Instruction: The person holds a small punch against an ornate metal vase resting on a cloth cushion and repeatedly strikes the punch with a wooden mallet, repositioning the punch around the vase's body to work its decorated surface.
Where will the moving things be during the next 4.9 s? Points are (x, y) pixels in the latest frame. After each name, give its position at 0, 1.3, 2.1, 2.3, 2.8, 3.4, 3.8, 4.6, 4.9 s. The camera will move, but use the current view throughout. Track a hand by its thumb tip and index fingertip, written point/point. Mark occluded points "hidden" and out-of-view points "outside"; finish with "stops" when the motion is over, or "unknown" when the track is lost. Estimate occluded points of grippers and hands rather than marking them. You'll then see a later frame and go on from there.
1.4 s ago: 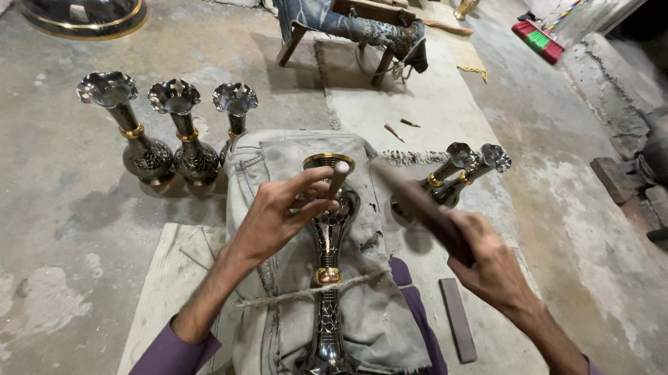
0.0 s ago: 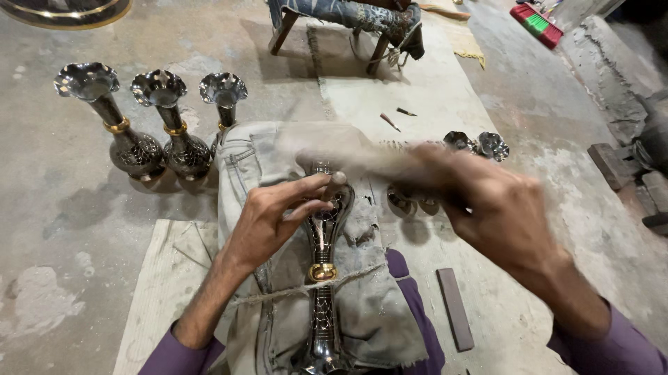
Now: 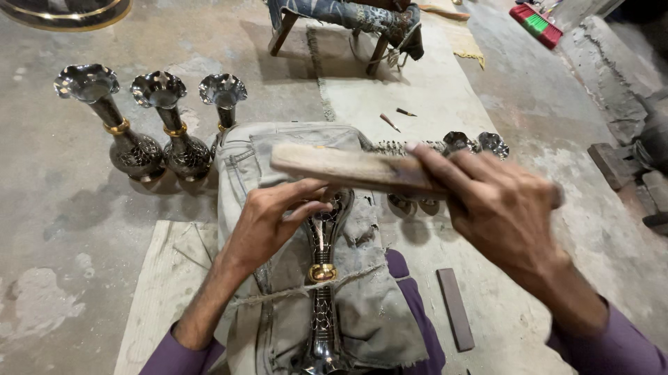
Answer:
wooden mallet stick: (412, 176) (316, 141) (305, 180) (367, 174) (378, 163) (335, 133) (367, 155) (348, 159) (353, 128)
small punch: (330, 194) (294, 194) (290, 219) (288, 225) (286, 212) (309, 200) (303, 196) (310, 195) (324, 192)
left hand: (319, 206)/(325, 176) (309, 207)/(294, 183) (303, 217)/(296, 201) (302, 221)/(292, 202) (305, 215)/(289, 201) (318, 214)/(311, 189) (313, 215)/(301, 184) (315, 213)/(308, 179) (318, 214)/(318, 178)
right hand: (442, 180)/(437, 141) (385, 151)/(335, 108) (321, 171)/(262, 151) (331, 176)/(277, 148) (352, 158)/(298, 131) (415, 170)/(400, 125) (432, 196)/(417, 138) (417, 185)/(399, 142) (416, 184)/(410, 135)

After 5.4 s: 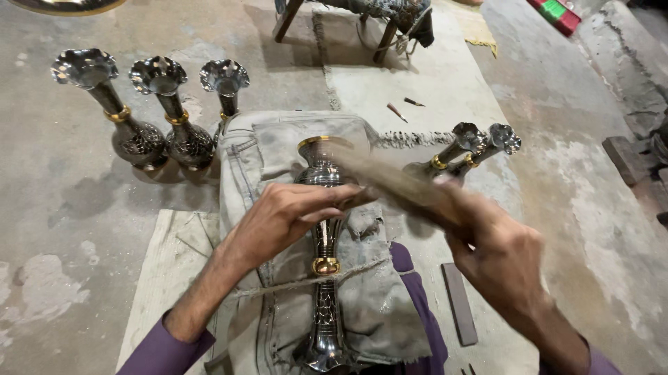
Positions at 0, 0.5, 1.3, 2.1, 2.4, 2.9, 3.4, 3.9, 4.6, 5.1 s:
wooden mallet stick: (409, 196) (425, 232) (397, 149) (289, 120) (316, 113) (442, 213) (502, 236) (517, 235) (401, 188) (388, 173)
small punch: (356, 199) (341, 215) (303, 185) (294, 184) (278, 181) (357, 201) (371, 220) (362, 214) (307, 190) (308, 195)
left hand: (337, 217)/(357, 189) (329, 221)/(357, 215) (308, 203)/(298, 168) (307, 202)/(288, 166) (298, 195)/(281, 166) (340, 219)/(359, 192) (345, 220)/(376, 204) (336, 220)/(366, 207) (315, 208)/(303, 175) (314, 208)/(294, 173)
right hand: (450, 223)/(464, 182) (456, 238)/(460, 222) (461, 180)/(450, 134) (397, 144)/(361, 101) (416, 175)/(409, 120) (382, 270)/(389, 257) (425, 267)/(436, 263) (430, 265)/(444, 254) (433, 240)/(439, 187) (458, 188)/(433, 145)

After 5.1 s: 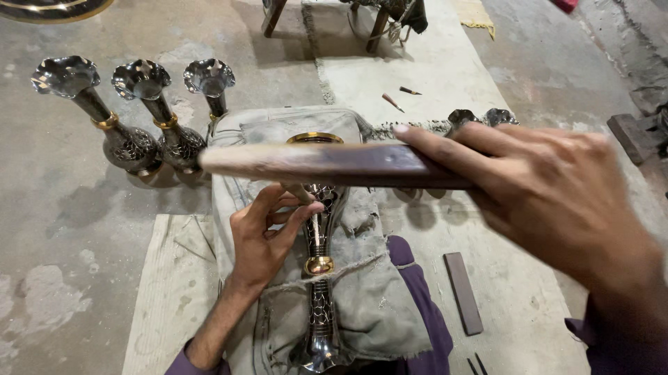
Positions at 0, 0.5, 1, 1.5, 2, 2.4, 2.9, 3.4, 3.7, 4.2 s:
wooden mallet stick: (381, 167) (359, 157) (378, 162) (418, 189) (384, 179) (304, 98) (286, 123) (299, 105) (408, 153) (456, 224)
small punch: (301, 194) (310, 186) (344, 186) (345, 203) (278, 188) (281, 190) (277, 191) (288, 186) (362, 203) (370, 219)
left hand: (308, 207)/(285, 172) (316, 205)/(308, 174) (328, 213)/(337, 177) (326, 218)/(350, 197) (299, 206)/(274, 173) (302, 208)/(280, 178) (300, 207)/(276, 186) (305, 199)/(288, 171) (340, 222)/(360, 195) (340, 219)/(373, 206)
right hand: (454, 179)/(425, 136) (431, 182)/(400, 133) (449, 207)/(443, 162) (451, 248)/(459, 212) (446, 212)/(419, 165) (421, 137)/(373, 80) (369, 123)/(310, 82) (401, 168)/(382, 112) (421, 217)/(426, 196) (411, 243)/(423, 231)

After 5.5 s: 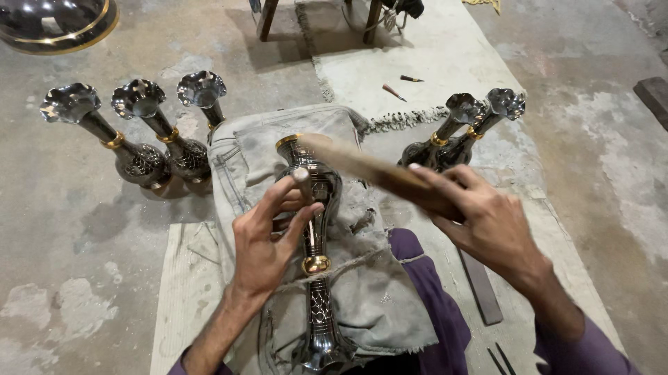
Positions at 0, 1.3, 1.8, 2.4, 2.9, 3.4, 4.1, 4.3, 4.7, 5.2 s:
wooden mallet stick: (388, 179) (428, 116) (442, 202) (412, 282) (334, 352) (513, 250) (390, 189) (409, 178) (419, 197) (411, 169)
small punch: (306, 187) (341, 186) (362, 203) (279, 230) (294, 267) (273, 201) (360, 200) (361, 205) (358, 205) (338, 191)
left hand: (312, 209)/(300, 176) (329, 212)/(333, 175) (339, 227)/(359, 195) (290, 245)/(280, 217) (313, 283)/(289, 257) (288, 225)/(274, 195) (336, 221)/(361, 191) (335, 221)/(365, 198) (331, 215)/(358, 192) (324, 215)/(330, 181)
right hand: (425, 214)/(419, 170) (422, 182)/(424, 150) (426, 225)/(429, 204) (407, 312)/(399, 295) (356, 345)/(351, 326) (413, 292)/(432, 272) (419, 235)/(425, 193) (441, 224)/(450, 184) (453, 218)/(464, 185) (459, 195)/(455, 154)

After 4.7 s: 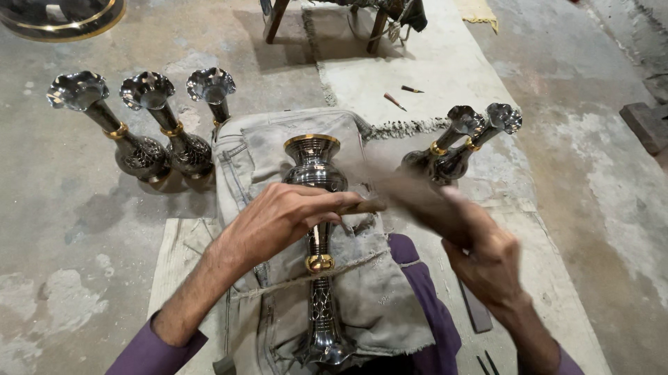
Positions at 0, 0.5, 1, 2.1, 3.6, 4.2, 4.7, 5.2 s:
wooden mallet stick: (417, 203) (411, 176) (385, 168) (308, 109) (438, 220) (417, 187) (486, 180) (461, 187)
small punch: (360, 207) (341, 193) (314, 186) (302, 189) (363, 215) (352, 189) (371, 207) (352, 192)
left hand: (333, 217)/(360, 195) (325, 216)/(334, 182) (318, 211)/(316, 175) (317, 210)/(295, 179) (337, 232)/(360, 204) (336, 211)/(349, 176) (335, 212)/(367, 199) (334, 213)/(347, 181)
right hand: (449, 226)/(462, 194) (457, 203)/(456, 163) (454, 192)/(437, 141) (396, 153)/(381, 105) (432, 242)/(440, 220) (423, 240)/(436, 198) (442, 235)/(462, 199) (445, 208)/(446, 177)

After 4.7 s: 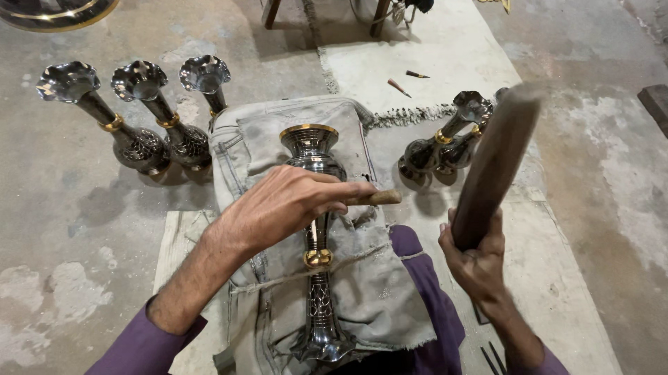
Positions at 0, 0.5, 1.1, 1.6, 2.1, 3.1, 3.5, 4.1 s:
wooden mallet stick: (493, 169) (467, 177) (393, 143) (363, 130) (509, 188) (414, 175) (389, 169) (383, 152)
small punch: (372, 198) (352, 183) (318, 178) (311, 178) (255, 197) (284, 180) (310, 184) (306, 186)
left hand: (335, 203)/(368, 190) (334, 206)/(346, 172) (315, 198)/(308, 164) (316, 197)/(305, 164) (280, 212)/(258, 194) (293, 198)/(284, 166) (308, 204)/(311, 174) (306, 202)/(306, 172)
right hand: (446, 227)/(468, 189) (449, 199)/(451, 166) (424, 165)/(403, 116) (434, 162)/(404, 115) (397, 247)/(422, 229) (391, 226)/(397, 198) (432, 196)/(411, 155) (435, 166)/(414, 127)

